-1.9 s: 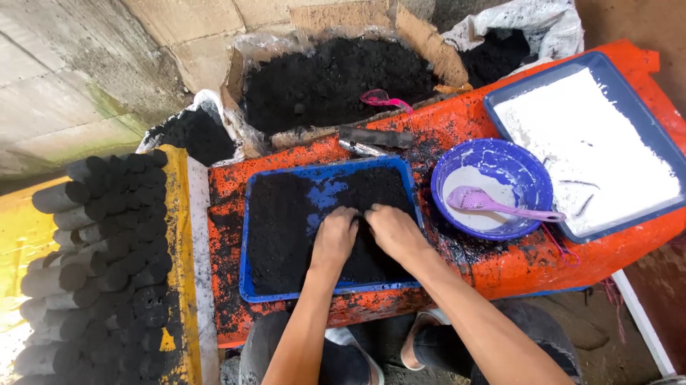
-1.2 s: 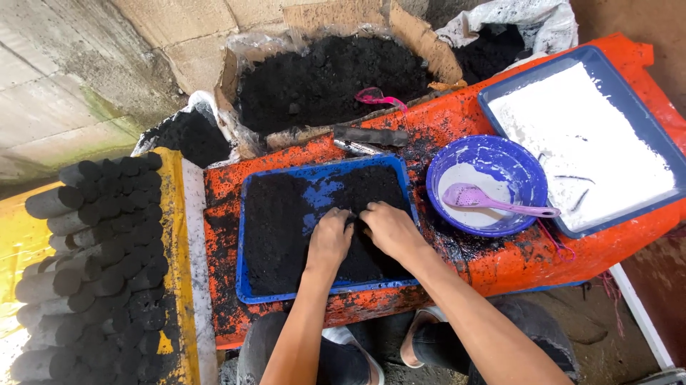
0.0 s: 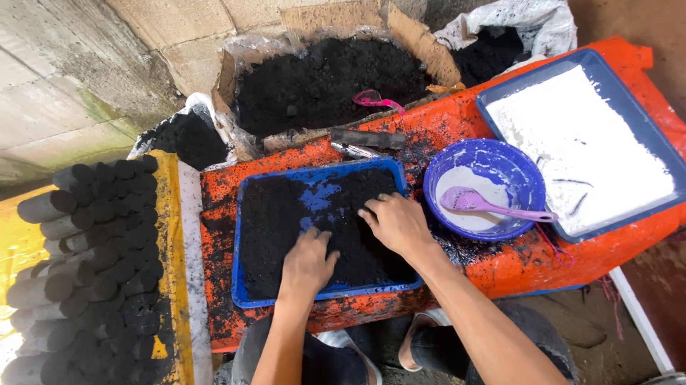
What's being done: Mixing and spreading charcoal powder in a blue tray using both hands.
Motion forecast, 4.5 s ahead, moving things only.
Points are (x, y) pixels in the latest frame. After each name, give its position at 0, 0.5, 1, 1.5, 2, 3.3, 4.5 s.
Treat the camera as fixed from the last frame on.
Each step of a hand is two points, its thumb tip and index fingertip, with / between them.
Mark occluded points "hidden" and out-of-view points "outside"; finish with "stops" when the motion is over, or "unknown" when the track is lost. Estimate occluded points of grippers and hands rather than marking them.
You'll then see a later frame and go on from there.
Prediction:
left hand: (336, 255)/(328, 236) (353, 228)/(345, 218) (355, 222)/(349, 221) (356, 222)/(353, 207) (356, 217)/(354, 191) (353, 235)/(340, 217) (349, 216)/(343, 234)
right hand: (364, 214)/(367, 209) (371, 223)/(370, 211) (369, 220)/(373, 225) (366, 225)/(368, 213) (369, 224)/(369, 205) (371, 232)/(368, 212) (370, 214)/(376, 218)

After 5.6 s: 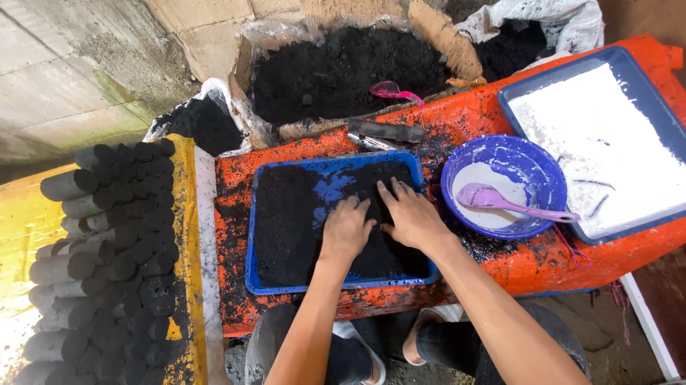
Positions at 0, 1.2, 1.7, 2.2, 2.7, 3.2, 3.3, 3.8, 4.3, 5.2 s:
left hand: (372, 222)/(367, 202) (371, 214)/(365, 209) (366, 204)/(359, 197) (369, 189)/(372, 179) (374, 191)/(375, 177) (371, 192)/(371, 168) (371, 192)/(371, 166) (368, 193)/(371, 176) (367, 198)/(372, 191) (336, 191)/(340, 169)
right hand: (381, 227)/(379, 188) (380, 197)/(386, 199) (379, 184)/(380, 183) (392, 191)/(387, 167) (388, 187)/(384, 172) (387, 197)/(382, 167) (386, 196)/(382, 165) (388, 195)/(378, 189) (391, 193)/(394, 191) (375, 193)/(379, 164)

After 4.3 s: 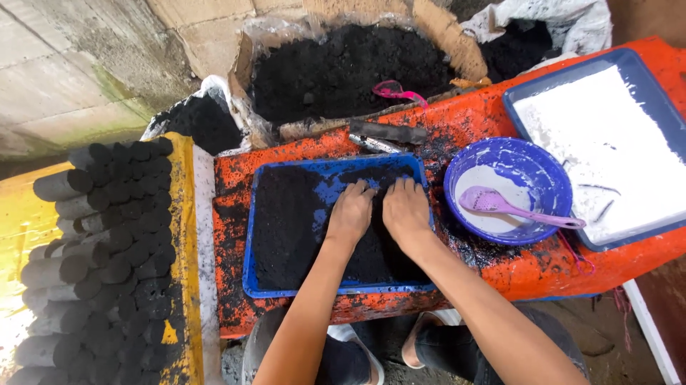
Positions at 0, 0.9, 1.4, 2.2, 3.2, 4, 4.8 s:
left hand: (368, 201)/(374, 193) (337, 193)/(341, 171) (354, 198)/(358, 180) (364, 204)/(356, 199) (378, 225)/(371, 201) (372, 229)/(363, 200) (359, 200)/(356, 200)
right hand: (393, 196)/(396, 194) (377, 196)/(381, 166) (364, 205)/(355, 208) (386, 200)/(393, 200) (395, 237)/(391, 208) (383, 229)/(376, 198) (379, 202)/(380, 198)

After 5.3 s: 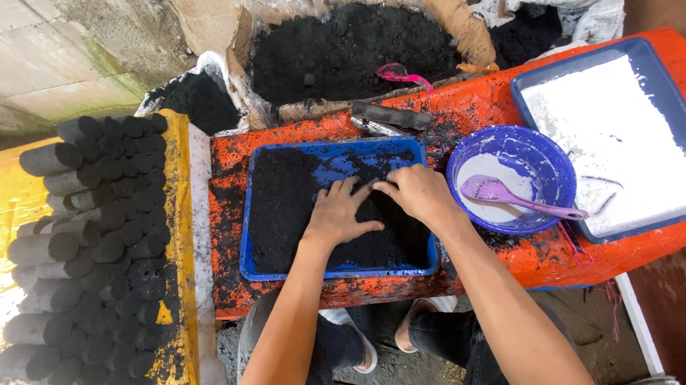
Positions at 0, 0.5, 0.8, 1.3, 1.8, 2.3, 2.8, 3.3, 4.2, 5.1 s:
left hand: (384, 225)/(371, 190) (366, 195)/(357, 193) (374, 187)/(356, 192) (369, 198)/(364, 188) (356, 190)/(357, 180) (358, 223)/(362, 201) (369, 205)/(365, 195) (364, 211)/(364, 196) (372, 211)/(369, 189) (371, 214)/(367, 188)
right hand: (382, 189)/(389, 184) (390, 216)/(391, 202) (383, 194)/(385, 194) (395, 194)/(393, 178) (371, 216)/(365, 190) (393, 219)/(385, 204) (392, 191)/(394, 184) (382, 208)/(382, 203) (407, 221)/(390, 198) (410, 208)/(402, 209)

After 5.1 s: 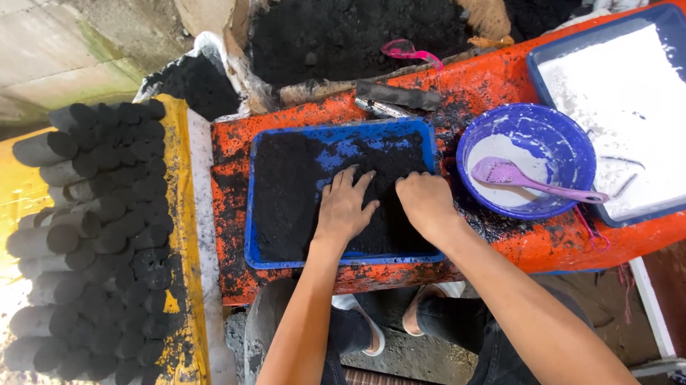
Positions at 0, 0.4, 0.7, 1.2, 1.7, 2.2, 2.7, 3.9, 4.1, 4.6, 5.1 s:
left hand: (377, 201)/(373, 174) (378, 198)/(382, 179) (377, 193)/(381, 179) (376, 193)/(374, 177) (370, 194)/(371, 174) (365, 188)/(364, 174) (373, 189)/(370, 180) (380, 251)/(375, 207) (374, 225)/(383, 204) (365, 194)/(374, 182) (373, 198)/(375, 187)
right hand: (418, 194)/(410, 195) (408, 205)/(400, 183) (399, 204)/(393, 187) (399, 208)/(392, 189) (404, 215)/(395, 194) (409, 195)/(408, 183) (406, 185)/(405, 173) (388, 187)/(385, 187) (387, 186)/(402, 201) (401, 252)/(403, 243) (404, 249)/(405, 250)

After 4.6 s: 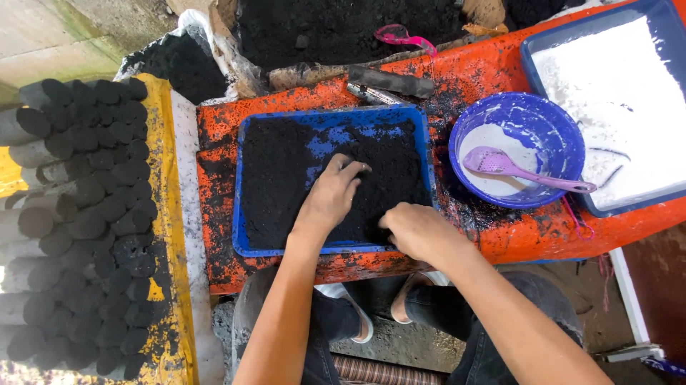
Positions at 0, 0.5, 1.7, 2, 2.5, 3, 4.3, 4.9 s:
left hand: (357, 182)/(365, 169) (365, 185)/(367, 174) (358, 190)/(358, 173) (359, 192)/(358, 173) (361, 185)/(360, 169) (373, 183)/(374, 167) (381, 230)/(389, 189) (392, 234)/(389, 188)
right hand: (392, 240)/(394, 231) (395, 237)/(396, 238) (393, 237)/(391, 237) (395, 234)/(397, 239) (384, 219)/(382, 212) (379, 180)/(379, 176) (428, 220)/(405, 203) (411, 204)/(402, 182)

